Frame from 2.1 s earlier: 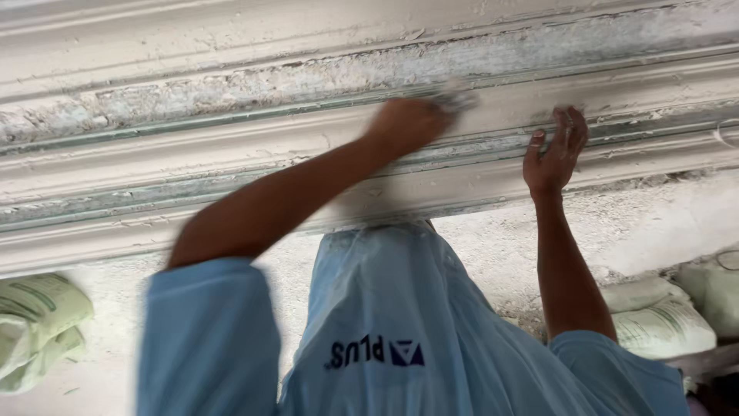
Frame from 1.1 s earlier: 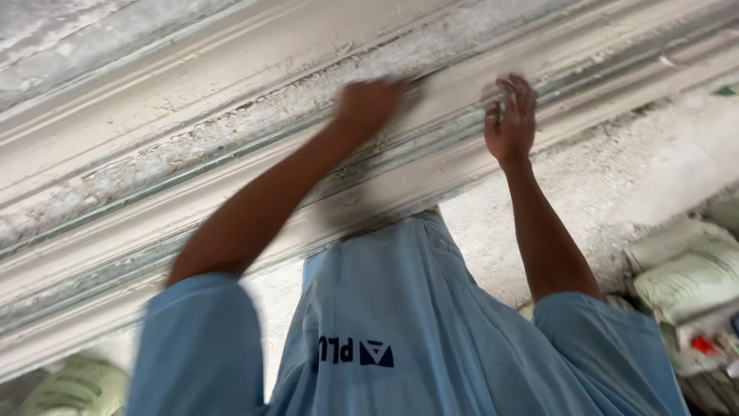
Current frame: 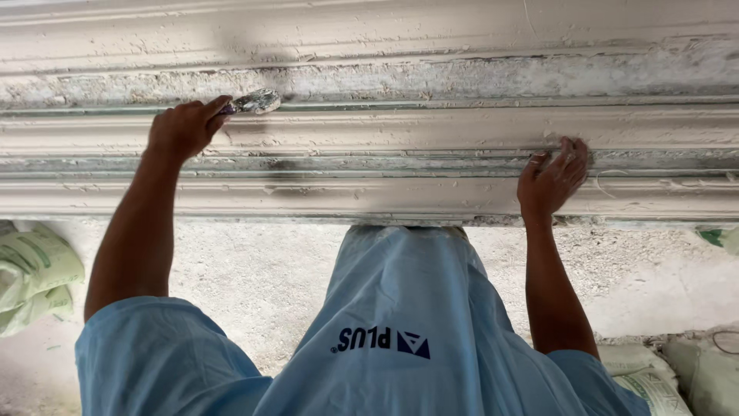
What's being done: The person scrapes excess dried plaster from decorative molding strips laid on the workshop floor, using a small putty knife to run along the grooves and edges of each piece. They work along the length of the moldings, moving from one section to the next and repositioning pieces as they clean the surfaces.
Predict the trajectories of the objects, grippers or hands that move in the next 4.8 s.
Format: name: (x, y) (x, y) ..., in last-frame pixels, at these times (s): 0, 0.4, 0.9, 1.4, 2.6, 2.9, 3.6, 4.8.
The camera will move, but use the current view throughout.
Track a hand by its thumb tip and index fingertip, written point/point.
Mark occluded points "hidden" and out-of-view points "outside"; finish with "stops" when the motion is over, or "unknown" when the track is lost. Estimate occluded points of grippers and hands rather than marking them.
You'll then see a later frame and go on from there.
small putty knife: (242, 105) (477, 104) (467, 117) (360, 130) (495, 119) (566, 121) (587, 121) (699, 111)
left hand: (239, 112)/(241, 94) (454, 115)/(476, 89) (450, 131)/(464, 107) (338, 135)/(352, 124) (461, 134)/(474, 119) (533, 128)/(540, 119) (557, 131)/(564, 121) (666, 127)/(693, 93)
right hand: (545, 153)/(566, 135) (552, 157)/(570, 139) (546, 169)/(566, 150) (541, 174)/(563, 154) (603, 176)/(615, 158) (730, 166)/outside (713, 177)/(734, 149) (722, 178)/outside

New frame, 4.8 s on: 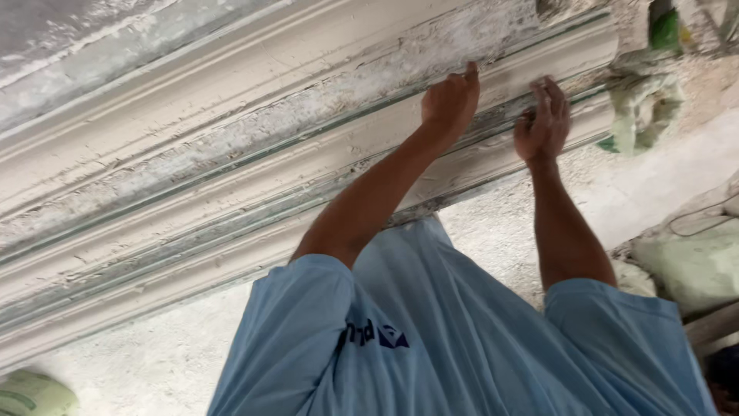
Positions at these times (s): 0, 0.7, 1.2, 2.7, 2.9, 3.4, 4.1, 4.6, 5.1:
small putty knife: (479, 66) (447, 79) (426, 89) (476, 66) (582, 29) (564, 30) (529, 38) (329, 238) (233, 357)
left hand: (462, 88)/(468, 52) (423, 76)/(423, 82) (402, 105)/(415, 84) (468, 82)/(458, 87) (582, 32)/(563, 38) (559, 31)/(535, 69) (511, 60)/(516, 40) (351, 256)/(324, 251) (245, 363)/(240, 363)
right hand: (532, 110)/(532, 78) (531, 116)/(537, 88) (527, 119)/(538, 90) (506, 123)/(520, 98) (507, 118)/(525, 91) (561, 79)/(598, 53) (567, 78)/(602, 51) (460, 127)/(453, 115) (253, 292)/(262, 288)

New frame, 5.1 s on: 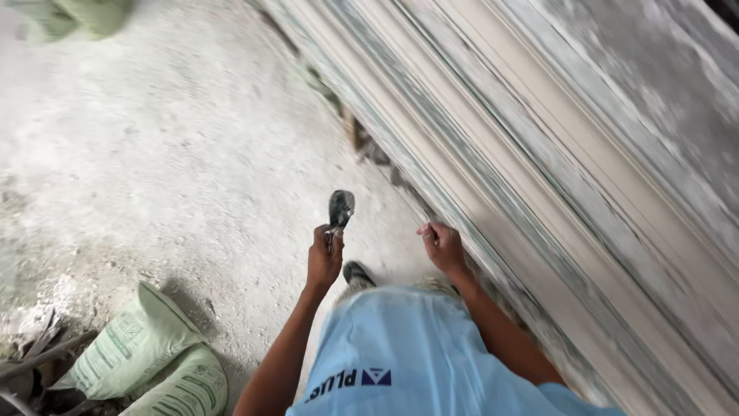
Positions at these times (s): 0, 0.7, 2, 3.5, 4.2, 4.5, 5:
small putty knife: (338, 220) (273, 103) outside outside outside outside outside
left hand: (338, 233)/(329, 227) (275, 104)/(289, 119) outside outside outside outside outside
right hand: (422, 226)/(420, 231) (289, 128)/(276, 93) outside outside (383, 117)/(403, 120) (377, 104)/(397, 112) (378, 101)/(397, 107)

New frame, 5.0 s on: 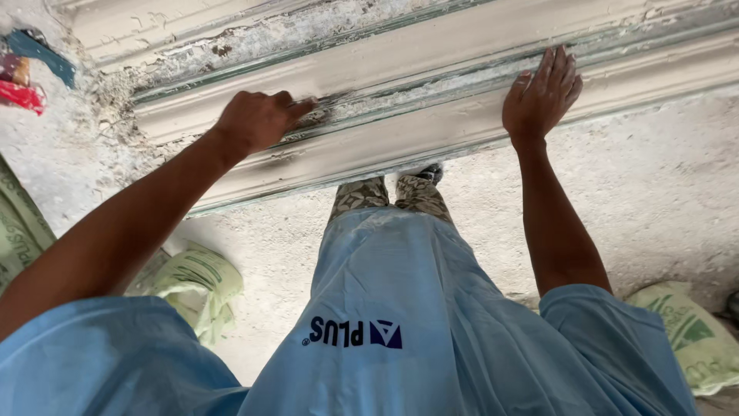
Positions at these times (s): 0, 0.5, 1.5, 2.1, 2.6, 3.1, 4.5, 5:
small putty knife: (320, 102) (345, 93) (434, 70) (446, 57) (553, 36) (632, 17) (639, 17) outside
left hand: (292, 117)/(310, 100) (309, 101)/(330, 91) (404, 92)/(422, 70) (416, 68)/(429, 54) (514, 54)/(535, 35) (594, 35)/(610, 17) (608, 53)/(624, 19) (689, 8)/outside
right hand: (531, 73)/(552, 50) (536, 74)/(557, 50) (528, 83)/(550, 56) (567, 70)/(599, 45) (673, 32)/(705, 5) (671, 35)/(684, 21) outside outside

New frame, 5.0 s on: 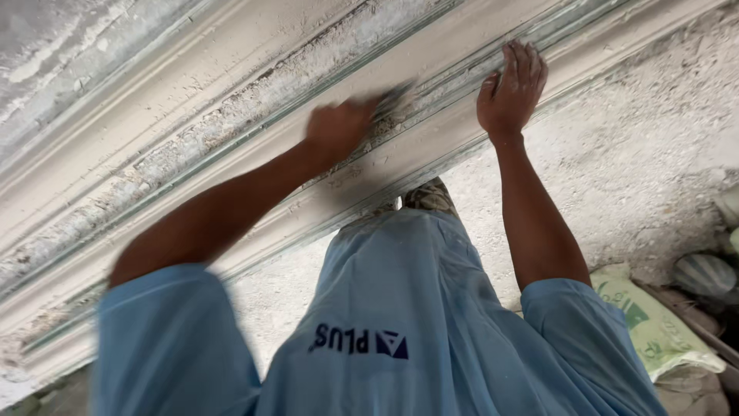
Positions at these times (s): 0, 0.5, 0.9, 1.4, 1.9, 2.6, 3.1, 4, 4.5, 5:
small putty knife: (386, 99) (421, 84) (345, 148) (461, 79) (389, 94) (472, 54) (557, 0) outside (533, 25) outside
left hand: (362, 124)/(365, 103) (401, 108)/(408, 94) (326, 181)/(335, 154) (444, 103)/(452, 90) (380, 115)/(389, 91) (461, 67)/(473, 51) (538, 23)/(537, 14) outside (500, 54)/(531, 29) (565, 14)/outside
right hand: (495, 74)/(505, 43) (496, 76)/(510, 43) (496, 74)/(512, 37) (499, 70)/(520, 28) outside outside outside outside outside outside

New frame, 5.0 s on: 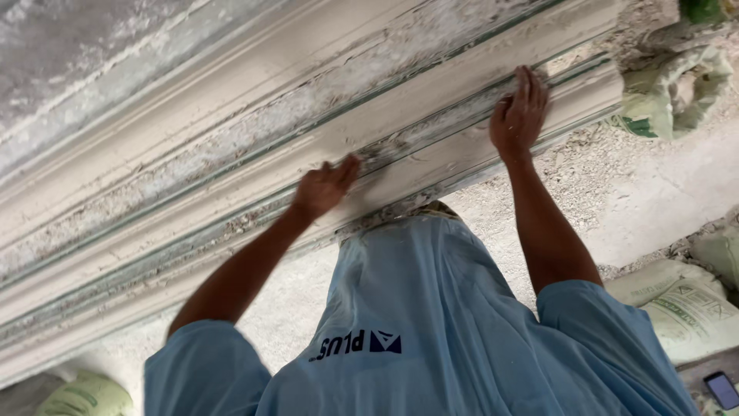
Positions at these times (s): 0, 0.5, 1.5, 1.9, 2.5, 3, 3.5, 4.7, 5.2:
small putty knife: (367, 158) (362, 158) (189, 394) (153, 383) outside outside outside outside outside
left hand: (338, 174)/(358, 159) (362, 178)/(353, 154) (199, 397)/(195, 394) (154, 381)/(164, 376) (8, 383)/(8, 376) outside outside (13, 383)/(9, 374) outside
right hand: (512, 85)/(523, 56) (512, 91)/(518, 59) (213, 322)/(228, 315) (171, 374)/(149, 367) outside outside outside outside outside

